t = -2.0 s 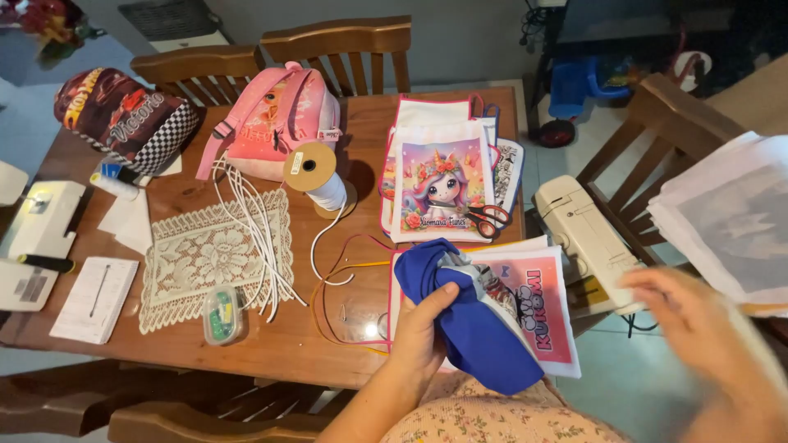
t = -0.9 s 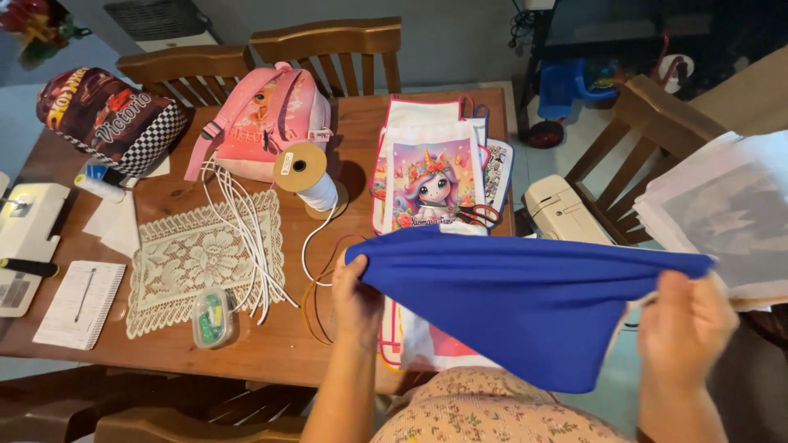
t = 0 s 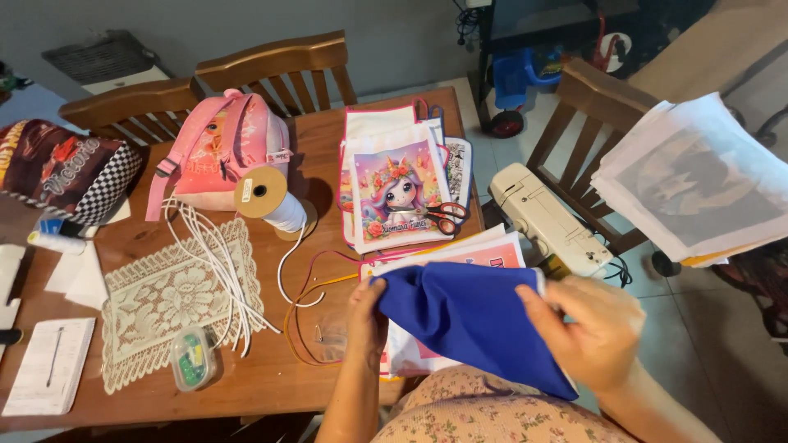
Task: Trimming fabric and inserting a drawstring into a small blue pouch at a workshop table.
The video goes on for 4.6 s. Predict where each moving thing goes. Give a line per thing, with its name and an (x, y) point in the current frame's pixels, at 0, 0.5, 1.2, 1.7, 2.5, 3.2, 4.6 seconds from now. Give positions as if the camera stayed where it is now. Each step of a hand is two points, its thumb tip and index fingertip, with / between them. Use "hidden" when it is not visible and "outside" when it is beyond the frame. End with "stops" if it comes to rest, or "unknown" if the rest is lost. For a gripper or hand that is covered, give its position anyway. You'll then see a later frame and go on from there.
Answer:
blue and white fabric pouch: (474, 320) (471, 339) (473, 351) (494, 329) (450, 310) (476, 315) (407, 311)
left hand: (384, 281)/(389, 278) (474, 349)/(472, 353) outside (417, 404)/(403, 405) (411, 281)/(426, 268) (461, 338)/(459, 303) (396, 316)/(400, 306)
right hand: (524, 284)/(556, 321) (468, 344)/(440, 309) (531, 289)/(526, 297) (616, 260)/(603, 294) (504, 275)/(487, 265) (489, 324)/(481, 295) (438, 222)/(440, 211)

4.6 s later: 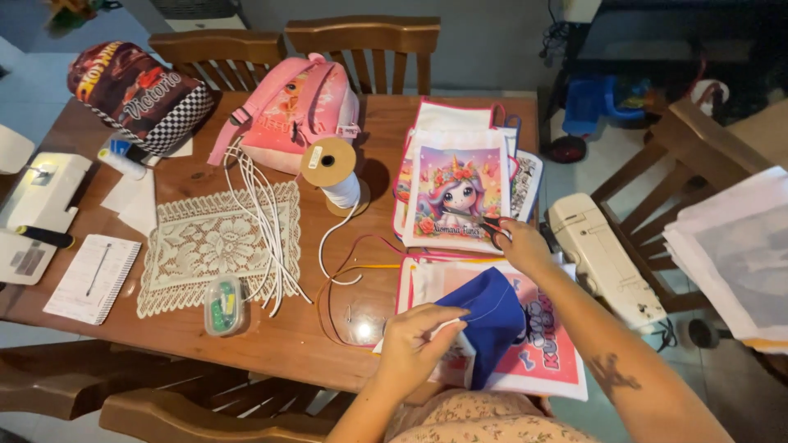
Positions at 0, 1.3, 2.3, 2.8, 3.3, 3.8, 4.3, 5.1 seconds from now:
blue and white fabric pouch: (474, 322) (466, 312) (478, 336) (487, 352) (489, 362) (490, 350) (492, 351) (483, 337)
black and red handled scissors: (490, 229) (523, 323) (551, 310) (527, 328) (541, 331) (541, 350) (536, 353) (558, 305)
left hand: (461, 324)/(467, 315) (460, 336)/(463, 327) (492, 339)/(488, 337) (494, 350)/(497, 331) (499, 360)/(497, 346) (481, 370)/(489, 352) (483, 360)/(486, 355) (488, 342)/(482, 311)
right hand: (497, 235)/(501, 224) (552, 349)/(580, 314) (536, 374)/(544, 309) (525, 353)/(552, 357) (556, 362)/(589, 331) (601, 370)/(618, 341) (582, 373)/(622, 356) (529, 330)/(538, 315)

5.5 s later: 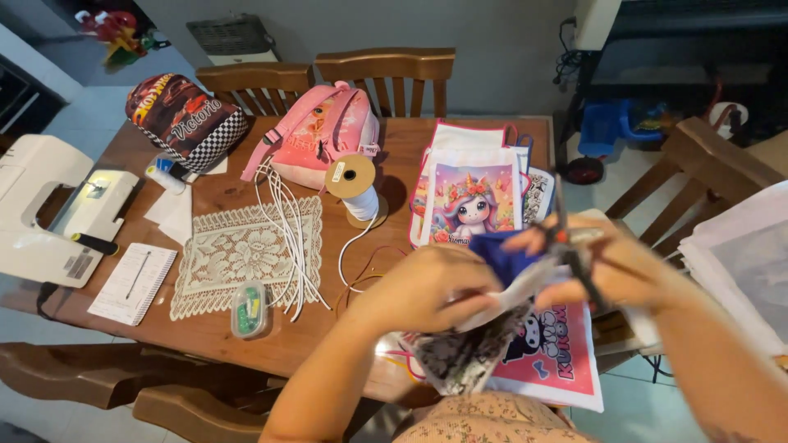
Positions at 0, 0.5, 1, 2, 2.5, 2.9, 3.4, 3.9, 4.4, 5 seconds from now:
blue and white fabric pouch: (486, 314) (504, 316) (519, 325) (491, 322) (489, 321) (489, 321) (489, 323) (480, 319) (497, 328) (490, 325)
black and red handled scissors: (565, 242) (577, 236) (579, 253) (594, 332) (597, 335) (594, 333) (593, 346) (573, 357) (631, 366) (581, 371)
left hand: (496, 299)/(496, 302) (466, 268)/(462, 282) (503, 337)/(495, 341) (507, 317)/(524, 313) (505, 315)/(520, 318) (504, 318)/(519, 317) (503, 319)/(515, 325) (502, 323)/(503, 340) (490, 315)/(503, 332) (497, 315)/(509, 338)
right hand: (540, 308)/(520, 258) (556, 290)/(547, 273) (554, 305)/(550, 293) (536, 312)/(541, 305) (530, 315)/(541, 302) (533, 315)/(539, 307) (529, 316)/(541, 305) (526, 316)/(535, 316) (559, 329)/(569, 319) (519, 311)/(537, 320)

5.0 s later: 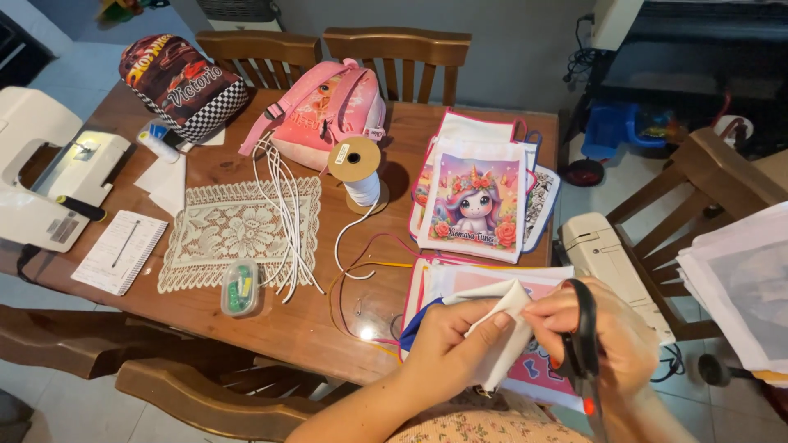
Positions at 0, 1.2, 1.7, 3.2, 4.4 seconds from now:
blue and white fabric pouch: (495, 326) (480, 313) (487, 305) (484, 315) (476, 311)
black and red handled scissors: (586, 381) (526, 293) (600, 297) (600, 323) (554, 338)
left hand: (504, 318)/(513, 340) (468, 298)/(492, 304) (464, 297)/(459, 332) (493, 308)/(511, 302) (495, 304)/(508, 307)
right hand: (526, 314)/(544, 326) (520, 318)/(571, 321) (545, 318)/(559, 293) (530, 310)/(537, 303) (518, 311)/(526, 317)

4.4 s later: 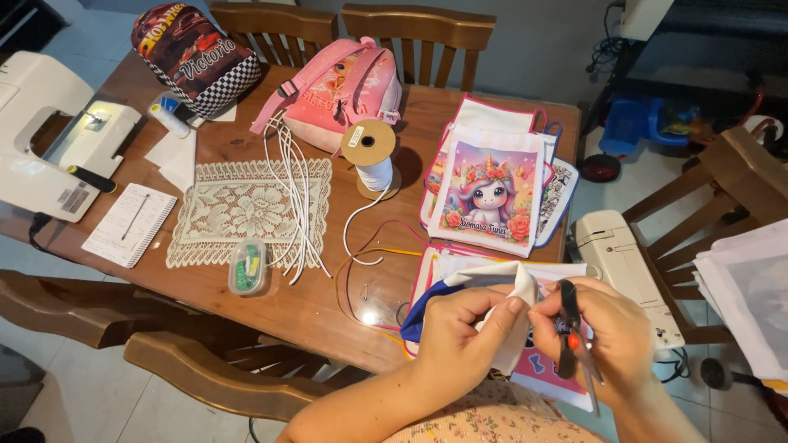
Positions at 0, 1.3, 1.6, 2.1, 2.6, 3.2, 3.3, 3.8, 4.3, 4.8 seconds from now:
blue and white fabric pouch: (492, 308) (500, 303) (490, 300) (489, 306) (489, 308) (494, 308) (501, 315) (541, 369) (495, 314) (507, 324)
black and red handled scissors: (573, 340) (591, 330) (539, 302) (537, 297) (536, 296) (724, 337) (757, 367) (597, 299) (601, 268) (613, 259)
left hand: (515, 302)/(527, 305) (493, 292)/(503, 298) (473, 291)/(491, 287) (462, 288)/(494, 286) (455, 283)/(455, 325) (454, 282)/(471, 300) (452, 288)/(469, 303) (532, 327)/(499, 347) (500, 312)/(489, 320) (486, 285)/(508, 267)
right hand: (536, 310)/(544, 316) (539, 323)/(551, 320) (522, 333)/(573, 325) (524, 322)/(588, 324) (533, 310)/(597, 330) (680, 373)/(661, 295) outside/(746, 392) (550, 342)/(543, 319) (562, 321)/(535, 272) (560, 303)/(558, 291)

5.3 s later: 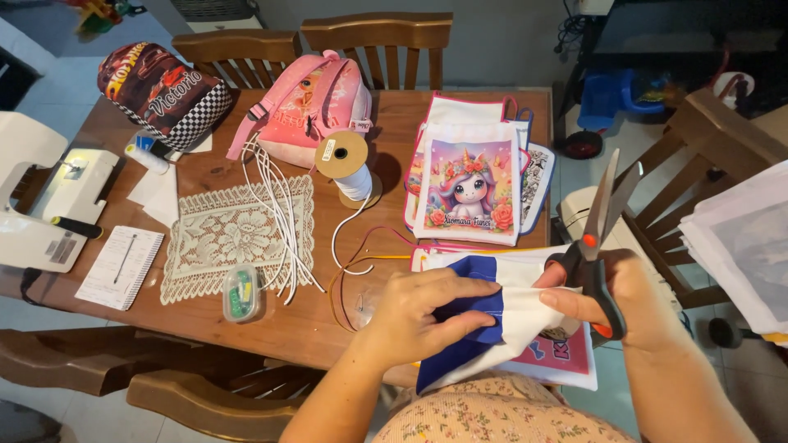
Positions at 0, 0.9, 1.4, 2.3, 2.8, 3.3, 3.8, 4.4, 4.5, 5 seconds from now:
blue and white fabric pouch: (495, 317) (474, 334) (471, 315) (471, 318) (471, 316) (477, 334) (469, 321) (472, 322) stops
black and red handled scissors: (590, 246) (534, 295) (536, 290) (528, 313) (519, 311) (535, 301) (536, 300) (528, 318) (525, 318) (518, 320)
left hand: (492, 321)/(492, 288) (500, 338)/(493, 308) (476, 322)/(482, 310) (468, 329)/(472, 310) (473, 320)/(465, 310) (493, 326)/(489, 314) (481, 330)/(484, 323) (483, 336)/(471, 327) (479, 335)/(471, 326) (470, 335)/(464, 328)
right hand: (547, 296)/(544, 289) (502, 318)/(515, 327) (531, 326)/(569, 286) (600, 326)/(605, 319) (523, 334)/(580, 326) (506, 329)/(528, 326) (523, 346)/(545, 298) (589, 328)/(595, 308) (599, 328)/(600, 310) (525, 338)/(588, 328)

